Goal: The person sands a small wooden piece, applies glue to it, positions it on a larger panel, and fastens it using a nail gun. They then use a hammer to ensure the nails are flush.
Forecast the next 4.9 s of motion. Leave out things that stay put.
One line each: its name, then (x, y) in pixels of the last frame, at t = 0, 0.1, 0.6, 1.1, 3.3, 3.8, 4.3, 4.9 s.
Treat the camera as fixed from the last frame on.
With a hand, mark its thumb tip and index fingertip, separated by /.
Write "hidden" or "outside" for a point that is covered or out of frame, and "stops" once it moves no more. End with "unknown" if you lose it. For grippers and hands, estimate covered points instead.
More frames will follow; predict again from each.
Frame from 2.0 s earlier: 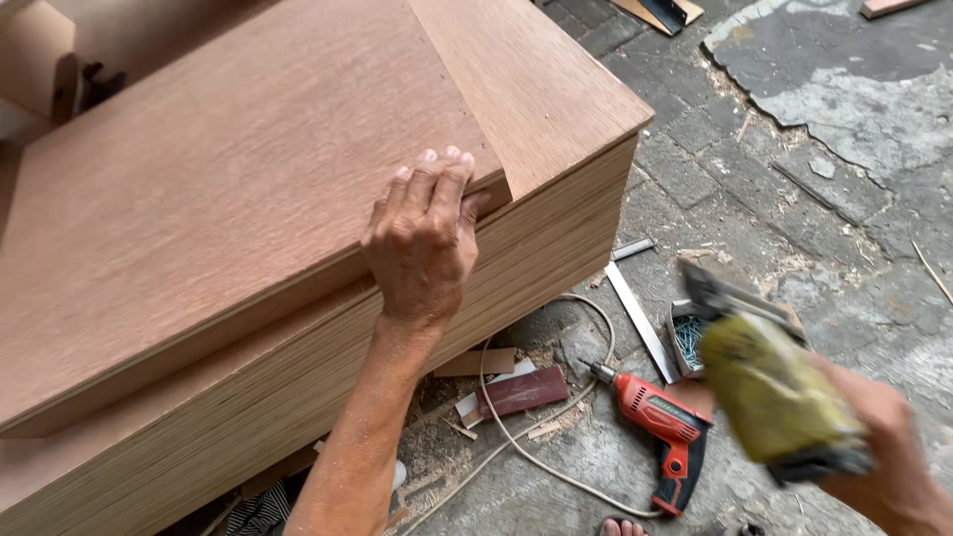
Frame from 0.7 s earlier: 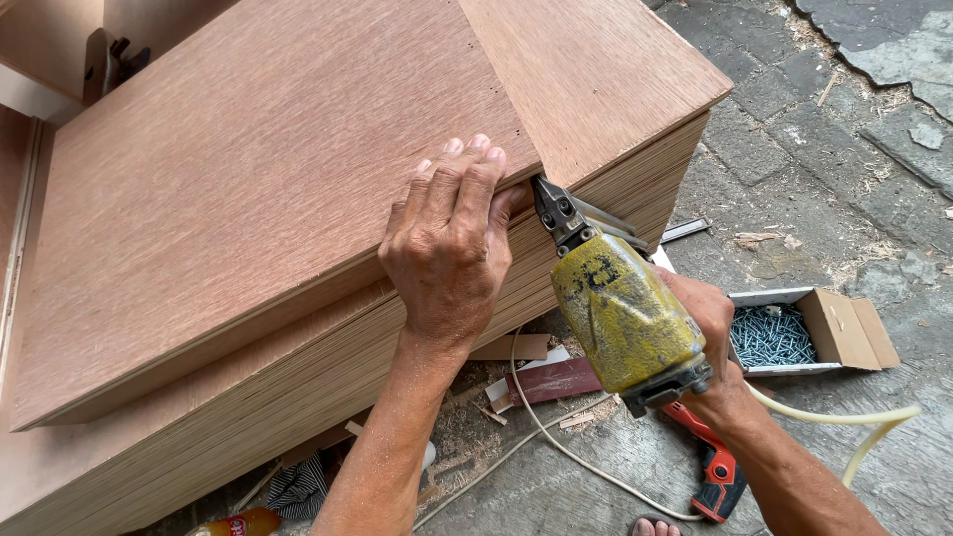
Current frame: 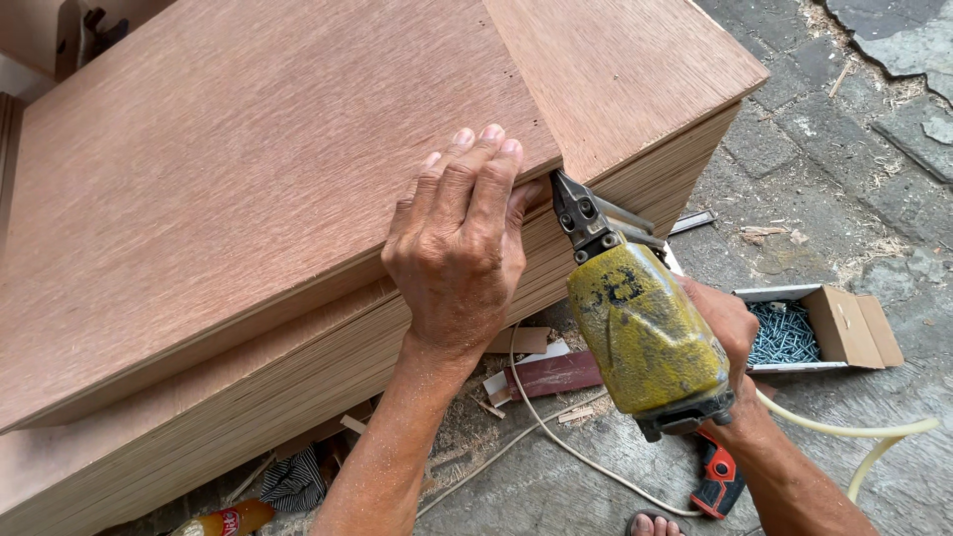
yellow pneumatic nail gun: (645, 331) (642, 332) (653, 333) (733, 415) (871, 496) (870, 487) stops
orange-handled hammer: hidden hidden hidden hidden outside outside (834, 470) (708, 171)
plywood panel with edge strips: (268, 179) (270, 175) (270, 171) (244, 240) (415, 126) (376, 133) (332, 142) (368, 133)
left hand: (493, 169)/(516, 149) (496, 169)/(516, 147) (483, 166)/(506, 140) (445, 268)/(422, 229) (565, 187)/(579, 143) unknown
right hand: (637, 331)/(656, 303) (638, 332)/(659, 299) (632, 340)/(669, 284) (709, 457)/(729, 420) (839, 535)/(901, 502) outside (829, 508)/(812, 505) (673, 231)/(681, 167)

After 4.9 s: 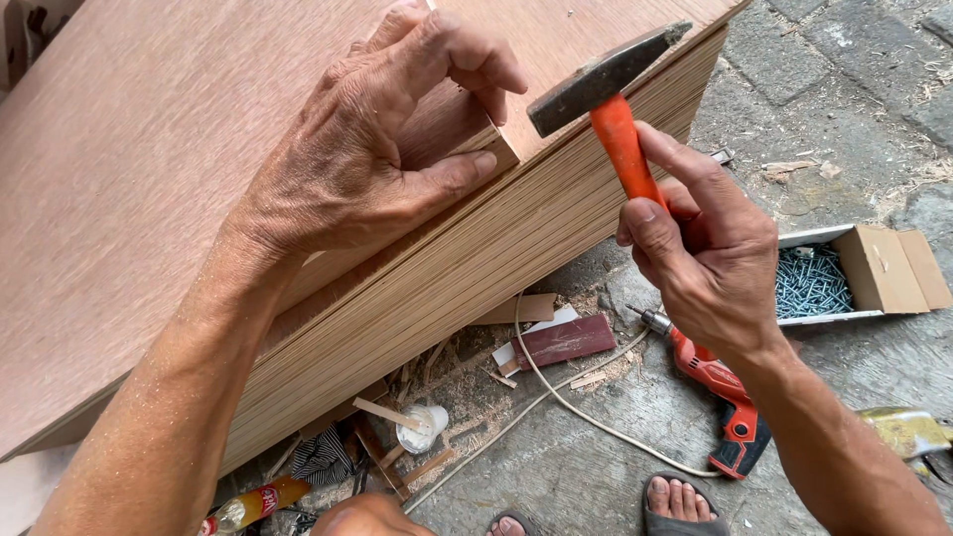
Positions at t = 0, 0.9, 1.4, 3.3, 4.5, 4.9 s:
yellow pneumatic nail gun: (905, 435) (905, 435) (905, 435) (905, 435) (914, 422) outside
orange-handled hammer: (628, 156) (575, 176) (633, 447) (541, 504) stops
plywood panel with edge strips: (179, 164) (175, 183) (122, 229) (143, 318) (72, 220) (27, 192)
left hand: (504, 155)/(510, 92) (491, 157)/(502, 105) (443, 188)/(507, 103) (99, 456)/(53, 441) (402, 150)/(377, 131) (335, 158)/(353, 149)
right hand: (629, 212)/(637, 131) (607, 210)/(619, 138) (625, 431)/(626, 404) (533, 116)/(513, 35) (908, 482)/(946, 474) outside

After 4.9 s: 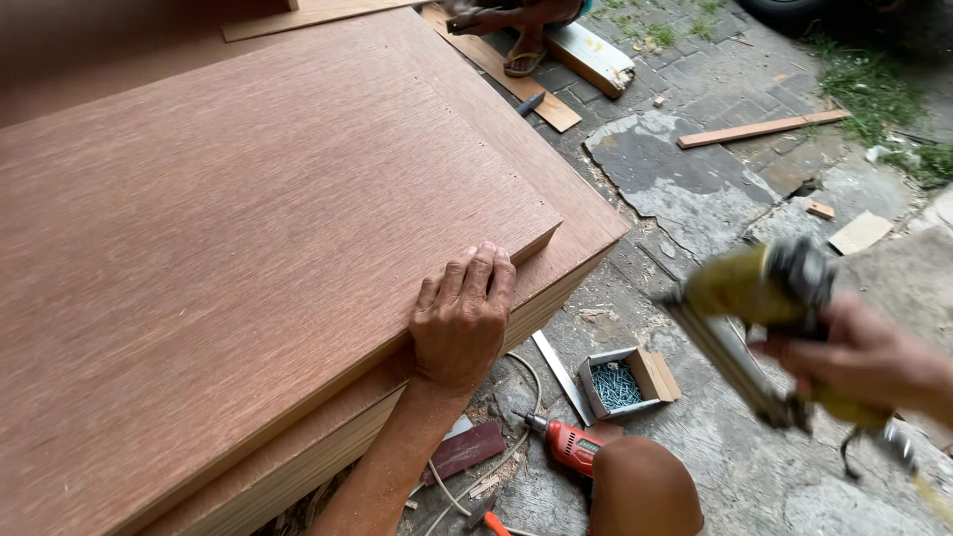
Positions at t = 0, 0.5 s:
yellow pneumatic nail gun: (762, 290) (622, 138)
right hand: (764, 356)/(758, 355) (630, 205)/(667, 215)

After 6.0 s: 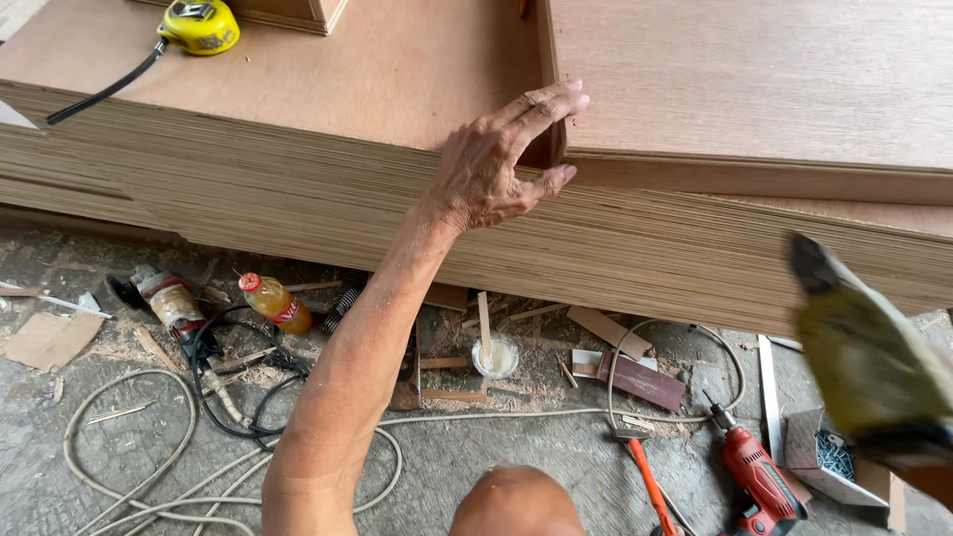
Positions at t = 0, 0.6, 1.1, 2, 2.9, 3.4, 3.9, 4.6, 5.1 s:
yellow pneumatic nail gun: (871, 365) (613, 271) (605, 271) (602, 276) (855, 409) (857, 295) (859, 74) outside outside
plywood panel with edge strips: (774, 74) (778, 78) (775, 71) (770, 95) (796, 93) (784, 51) (758, 23) (753, 3) outside
left hand: (573, 168)/(582, 98) (577, 161)/(583, 94) (574, 162)/(581, 96) (574, 191)/(581, 115) (590, 188)/(585, 104) (575, 134)/(572, 97) (512, 99)/(563, 71) (514, 91)/(565, 58) (509, 91)/(562, 60)
right hand: (862, 374)/(863, 358) (659, 268)/(646, 222) (652, 260)/(637, 219) (672, 256)/(638, 211) (888, 474)/(915, 454) unknown

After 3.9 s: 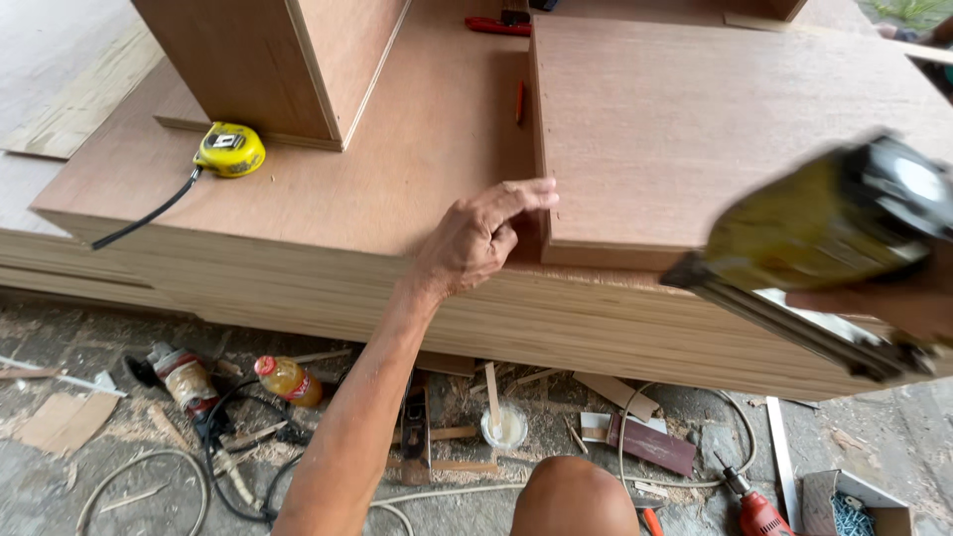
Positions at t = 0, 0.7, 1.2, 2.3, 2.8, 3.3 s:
yellow pneumatic nail gun: (819, 223) (622, 138) (633, 135) outside outside hidden
plywood panel with edge strips: (730, 134) (723, 118) (726, 101) (769, 152) (747, 171) (747, 171)
left hand: (506, 222)/(552, 203) (508, 219)/(553, 196) (503, 220)/(550, 198) (509, 235)/(570, 206) (547, 197)/(548, 161) (601, 279)/(547, 243)
right hand: (774, 289)/(767, 204) (636, 201)/(610, 179) (643, 200)/(609, 169) outside outside outside

